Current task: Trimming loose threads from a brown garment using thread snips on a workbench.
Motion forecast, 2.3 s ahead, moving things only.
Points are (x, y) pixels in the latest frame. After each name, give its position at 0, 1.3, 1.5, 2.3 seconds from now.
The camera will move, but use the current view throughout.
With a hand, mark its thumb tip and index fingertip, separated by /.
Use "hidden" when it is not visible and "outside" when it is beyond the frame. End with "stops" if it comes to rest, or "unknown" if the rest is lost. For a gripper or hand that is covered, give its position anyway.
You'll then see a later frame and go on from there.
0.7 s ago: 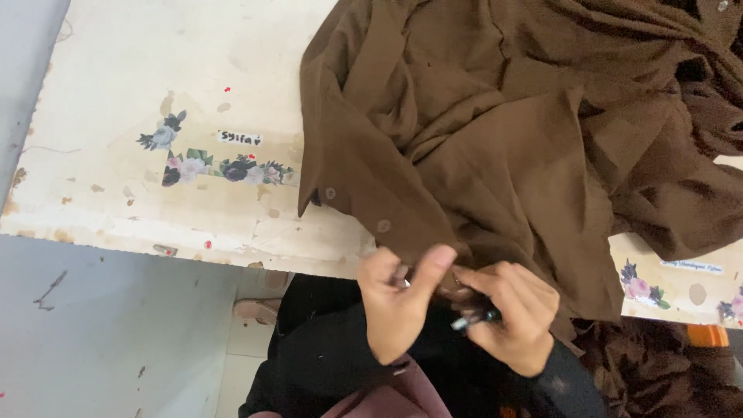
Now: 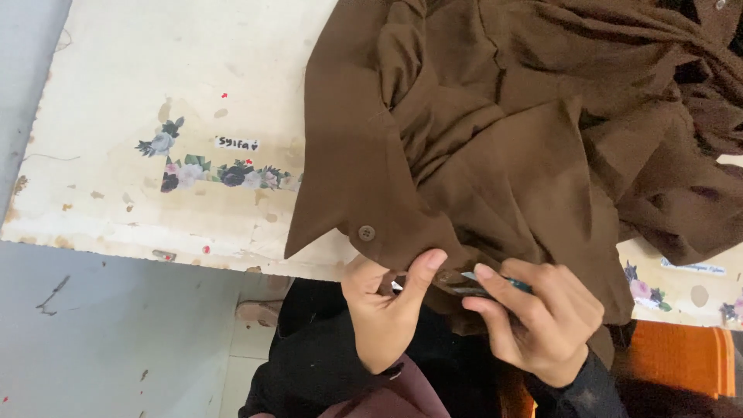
black thread snips: (493, 286) (476, 321) (464, 309) (499, 287)
right hand: (467, 297)/(483, 273) (456, 294)/(463, 280) (447, 303)/(456, 276) (480, 292)/(505, 264)

